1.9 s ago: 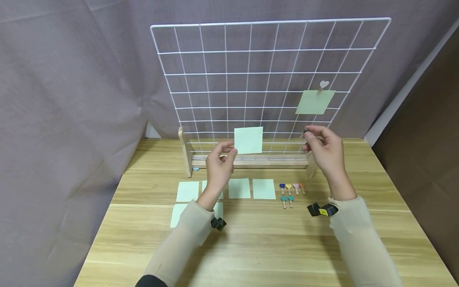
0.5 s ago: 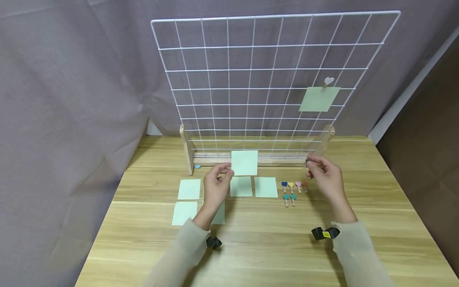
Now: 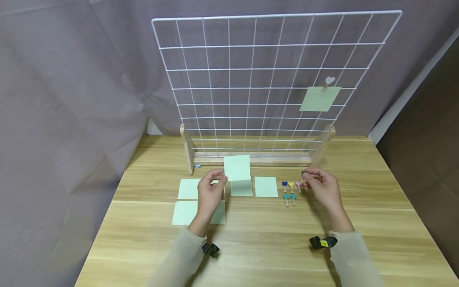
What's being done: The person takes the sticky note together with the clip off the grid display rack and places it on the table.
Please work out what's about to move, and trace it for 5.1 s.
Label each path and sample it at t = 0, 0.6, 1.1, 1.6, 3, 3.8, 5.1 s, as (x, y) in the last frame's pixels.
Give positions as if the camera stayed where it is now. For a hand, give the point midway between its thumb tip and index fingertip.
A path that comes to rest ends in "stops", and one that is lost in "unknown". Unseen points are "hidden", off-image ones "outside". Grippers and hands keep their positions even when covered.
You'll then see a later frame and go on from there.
light green sticky note: (237, 168) (239, 180) (240, 190) (240, 201) (242, 209) (242, 210) (246, 211)
dark green heart clip: (303, 175) (301, 180) (300, 186) (299, 191) (300, 200) stops
left hand: (234, 174) (235, 185) (236, 195) (237, 204) (242, 212) (242, 212) (265, 185)
right hand: (312, 172) (308, 177) (309, 181) (307, 187) (307, 195) (308, 195) (317, 173)

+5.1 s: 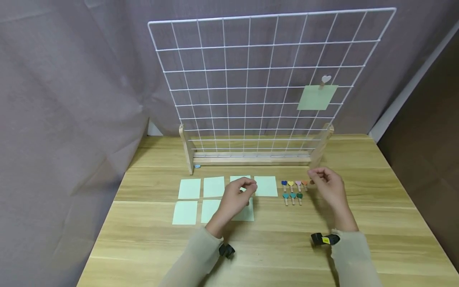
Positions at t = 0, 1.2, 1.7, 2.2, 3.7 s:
left hand: (264, 184) (280, 148) (287, 139) (293, 126) (308, 103)
right hand: (316, 171) (328, 134) (330, 117) (330, 101) (332, 76)

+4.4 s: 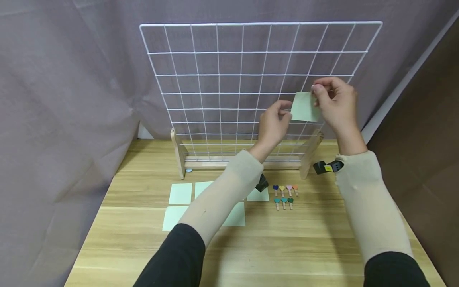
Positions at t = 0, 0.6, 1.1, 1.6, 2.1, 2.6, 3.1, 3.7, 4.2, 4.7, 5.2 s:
light green sticky note: (306, 107) (302, 113) (292, 121) (288, 130) (283, 137) (276, 143) (273, 153) (271, 161) (270, 172) (268, 182) (264, 191)
white heart clip: (313, 90) (317, 88) (321, 92) (322, 101) (316, 116) (316, 126) (314, 134) (311, 148) (309, 160) (306, 171) (301, 177)
left hand: (298, 109) (293, 115) (284, 123) (279, 132) (274, 138) (271, 148) (269, 158) (268, 167) (267, 178) (266, 188) (262, 196)
right hand: (321, 86) (325, 83) (329, 88) (330, 98) (323, 112) (323, 121) (323, 131) (318, 144) (316, 157) (312, 166) (309, 173)

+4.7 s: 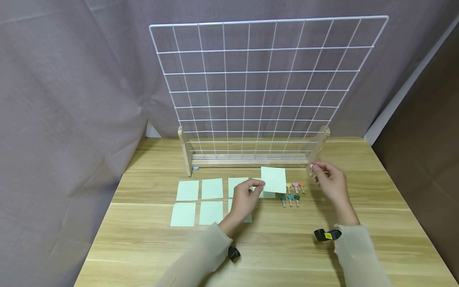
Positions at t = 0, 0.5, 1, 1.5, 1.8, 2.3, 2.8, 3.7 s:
light green sticky note: (273, 179) (269, 188) (269, 201) (269, 209) stops
white heart clip: (312, 168) (308, 175) (307, 186) (306, 194) (305, 195) (303, 199) stops
left hand: (271, 185) (268, 193) (267, 204) (267, 212) (267, 214) (268, 215) (269, 217) (238, 200)
right hand: (319, 164) (315, 171) (315, 181) (313, 189) (312, 191) (310, 194) (311, 195) (314, 191)

